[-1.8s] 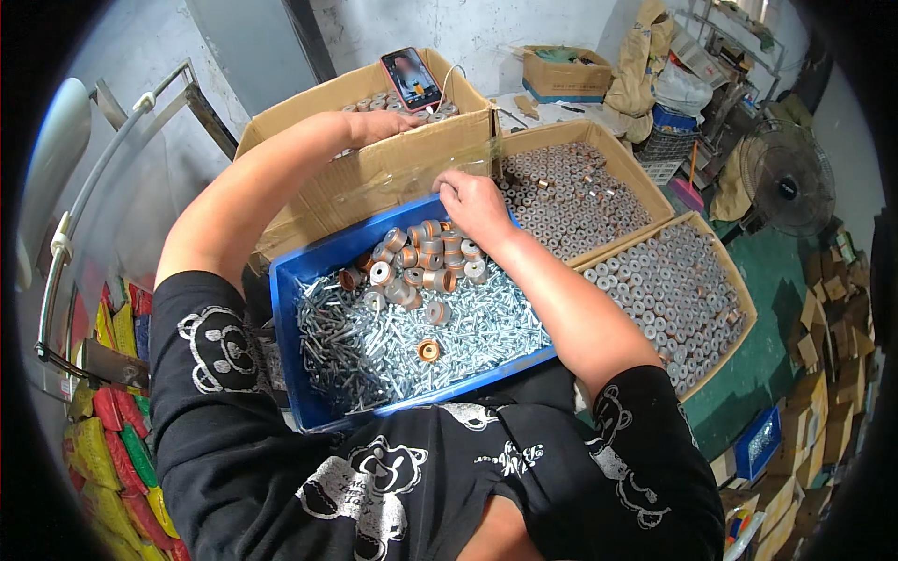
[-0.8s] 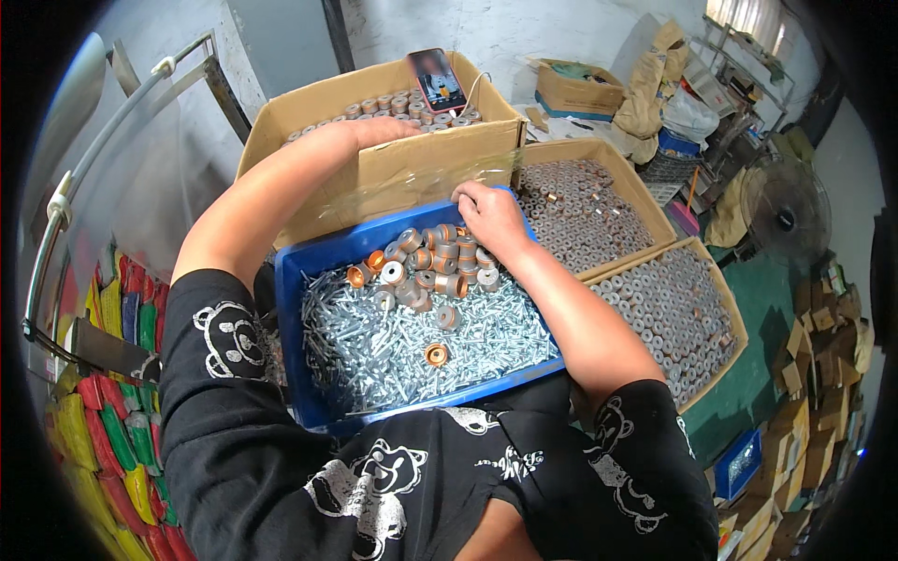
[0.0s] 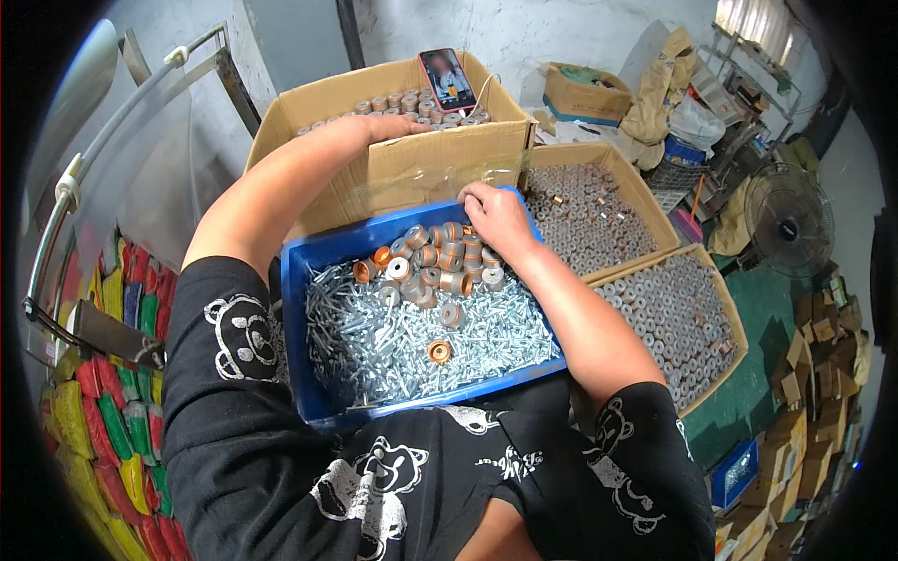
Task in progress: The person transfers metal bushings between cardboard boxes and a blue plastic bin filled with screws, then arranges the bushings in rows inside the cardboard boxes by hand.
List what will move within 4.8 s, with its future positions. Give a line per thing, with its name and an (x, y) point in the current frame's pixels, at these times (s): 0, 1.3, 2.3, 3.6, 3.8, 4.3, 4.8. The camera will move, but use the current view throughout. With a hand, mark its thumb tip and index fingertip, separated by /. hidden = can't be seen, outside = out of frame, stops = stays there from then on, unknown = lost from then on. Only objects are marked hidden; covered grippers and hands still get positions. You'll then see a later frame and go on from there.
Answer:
left hand: (423, 140)/(434, 138) (433, 275)/(462, 243) (453, 325)/(462, 320) (474, 254)/(474, 252) (479, 262)/(480, 258) (471, 268)/(474, 265) (374, 329)/(372, 315)
right hand: (466, 199)/(461, 199) (479, 181)/(473, 178) (514, 332)/(501, 304) (509, 327)/(502, 309) (508, 329)/(503, 311) (512, 331)/(507, 313) (519, 329)/(516, 313)

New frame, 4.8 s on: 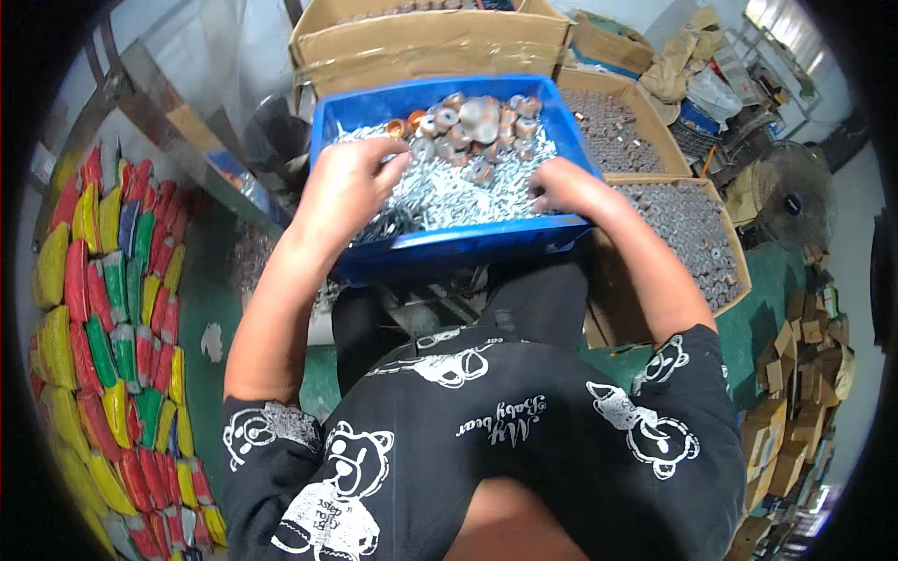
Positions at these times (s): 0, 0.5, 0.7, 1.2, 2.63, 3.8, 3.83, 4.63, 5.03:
left hand: (410, 163)/(408, 154) (392, 218)/(391, 207) (390, 221)/(389, 210) (385, 220)/(387, 209) (402, 221)/(405, 220) (395, 219)/(395, 216) (394, 218)/(394, 215) (361, 217)/(355, 212) (353, 220)/(346, 216)
right hand: (540, 214)/(538, 199) (547, 215)/(538, 198) (546, 212)/(537, 198) (532, 210)/(525, 206) (455, 179)/(466, 170) (338, 119)/(352, 121) (319, 116)/(334, 117) (692, 207)/(690, 204) (707, 195)/(713, 194)

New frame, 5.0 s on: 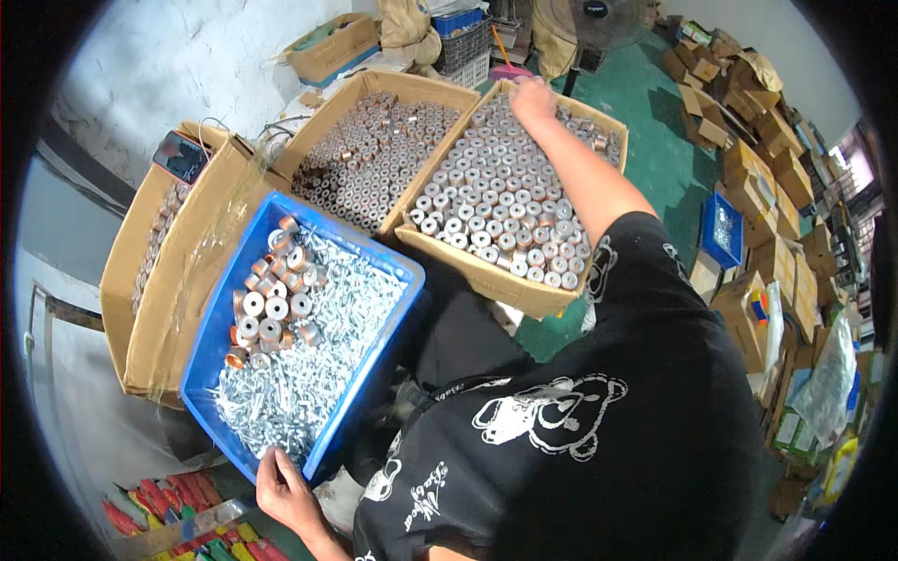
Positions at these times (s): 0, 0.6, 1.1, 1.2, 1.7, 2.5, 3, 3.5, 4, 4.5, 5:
handful of metal bushings: hidden hidden hidden hidden hidden (411, 93) hidden hidden hidden (374, 59) (177, 239)
left hand: (276, 455)/(271, 452) (276, 458)/(275, 458) (276, 453)/(278, 455) (277, 453)/(279, 455) (278, 460)/(281, 460) (287, 471)/(284, 477) (288, 473)/(285, 476) (284, 469)/(283, 470) (285, 468)/(284, 473) (292, 458)/(291, 457) (294, 448)/(298, 455)
right hand: (512, 92)/(518, 84) (482, 111)/(490, 104) (495, 132)/(496, 121) (498, 132)/(498, 121) (396, 119)/(398, 118) (400, 77)/(399, 85) (409, 102)/(412, 101) (407, 120)/(403, 122) (408, 120)/(406, 121) (348, 46)/(342, 50) (185, 244)/(182, 242)

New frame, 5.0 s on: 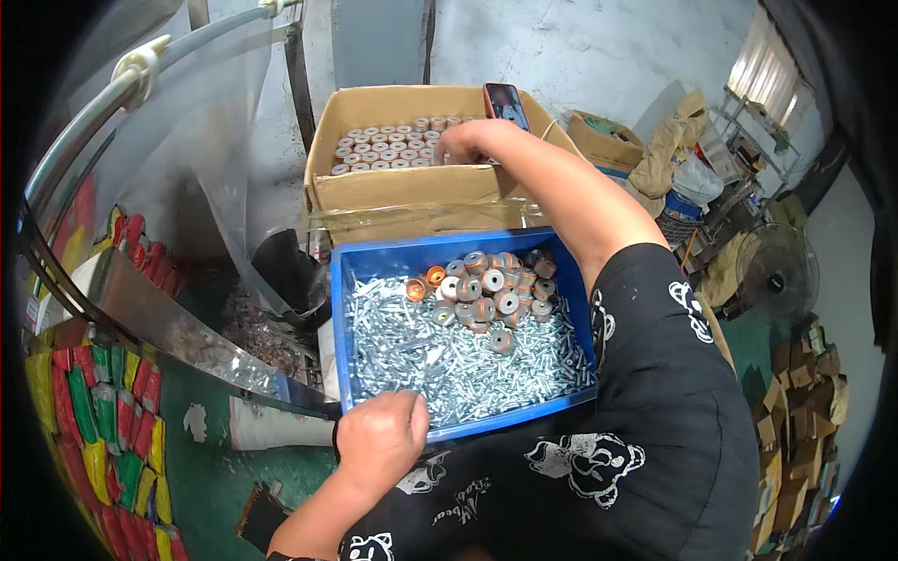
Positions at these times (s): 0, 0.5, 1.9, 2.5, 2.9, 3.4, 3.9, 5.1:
handful of metal bushings: (446, 154) hidden (392, 266) hidden hidden hidden hidden hidden
left hand: (418, 403)/(411, 411) (426, 407)/(417, 415) (425, 393)/(411, 403) (417, 390)/(403, 399) (414, 388)/(397, 397) (415, 389)/(400, 399) (427, 395)/(414, 403) (423, 393)/(408, 399)
right hand: (452, 167)/(443, 160) (452, 180)/(457, 185) (366, 239)/(368, 265) (500, 308)/(493, 296) (549, 362)/(543, 342) (552, 362)/(543, 353) (471, 321)/(472, 316) (509, 279)/(497, 268)

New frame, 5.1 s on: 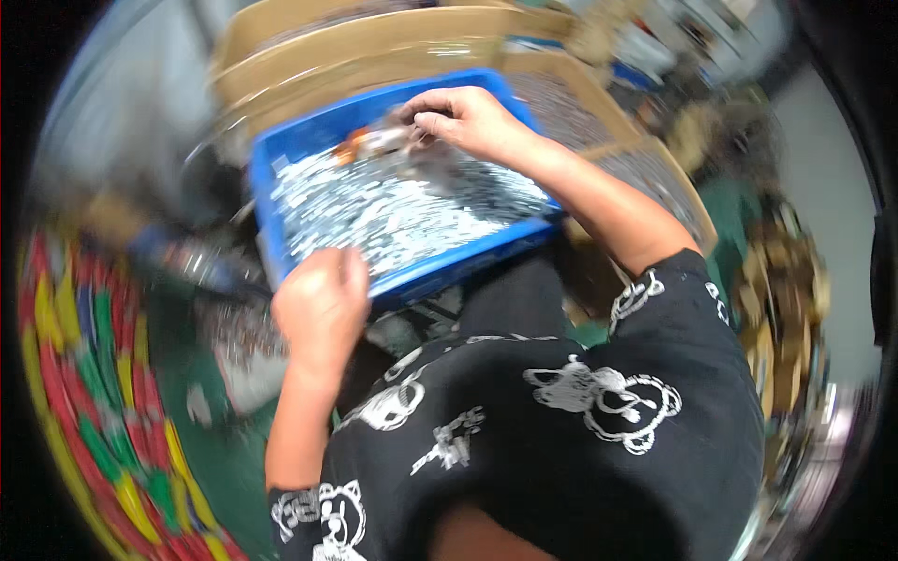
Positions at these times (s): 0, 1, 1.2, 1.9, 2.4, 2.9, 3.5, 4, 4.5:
handful of metal bushings: hidden hidden hidden hidden hidden hidden hidden (498, 81) (225, 155)
left hand: (352, 256)/(339, 269) (323, 261)/(314, 267) (337, 257)/(326, 266) (342, 261)/(333, 284) (330, 264)/(323, 287) (328, 270)/(320, 294) (341, 263)/(332, 286) (343, 257)/(332, 281) (354, 252)/(346, 273)
right hand: (421, 117)/(408, 113) (647, 178)/(647, 178) (658, 180)/(657, 182) (458, 156)/(478, 148) (540, 77)/(539, 78) (528, 113)/(524, 109) (535, 105)/(538, 110) (492, 47)/(467, 65) (206, 140)/(210, 155)

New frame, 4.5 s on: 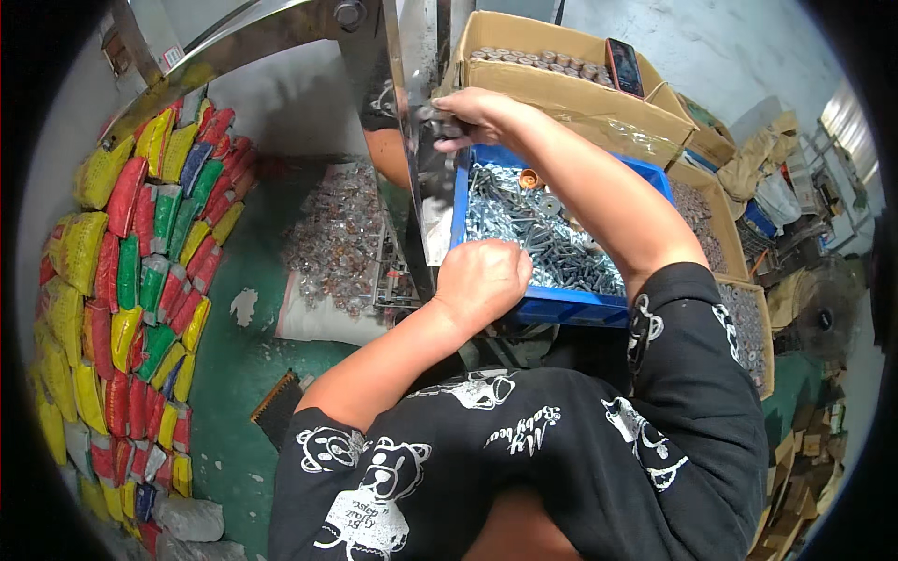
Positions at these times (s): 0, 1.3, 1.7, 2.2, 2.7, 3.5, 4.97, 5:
left hand: (525, 255)/(506, 268) (522, 250)/(502, 262) (530, 255)/(513, 266) (540, 261)/(536, 264) (534, 258)/(518, 267) (500, 245)/(484, 244) (495, 246)/(477, 251) (497, 246)/(478, 252)
right hand: (435, 100)/(430, 113) (622, 278)/(628, 270) (608, 206)/(607, 224) (528, 174)/(537, 170) (446, 108)/(466, 101) (752, 326)/(752, 326) (713, 346)/(723, 347) (710, 354)/(719, 354)

